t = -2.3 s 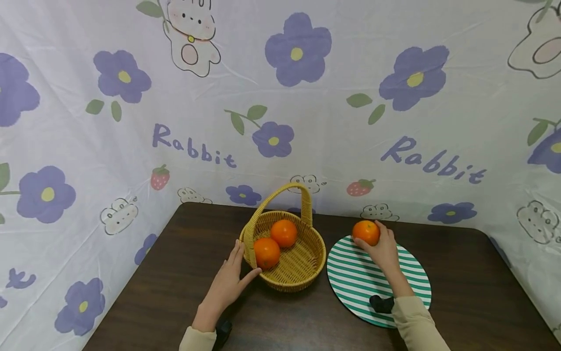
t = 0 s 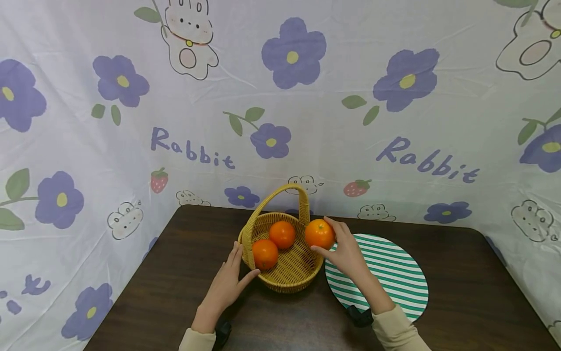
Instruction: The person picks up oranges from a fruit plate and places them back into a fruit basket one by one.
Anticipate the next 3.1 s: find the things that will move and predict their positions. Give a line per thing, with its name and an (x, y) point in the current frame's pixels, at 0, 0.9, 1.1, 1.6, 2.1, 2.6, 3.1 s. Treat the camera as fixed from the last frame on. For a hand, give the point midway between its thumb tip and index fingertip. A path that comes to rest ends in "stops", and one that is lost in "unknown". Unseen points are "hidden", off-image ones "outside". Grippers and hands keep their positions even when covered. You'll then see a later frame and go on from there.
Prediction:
orange: (319, 235) (302, 250) (299, 252) (296, 257) stops
right hand: (319, 227) (302, 241) (300, 243) (297, 248) (295, 247) (296, 247) (302, 248)

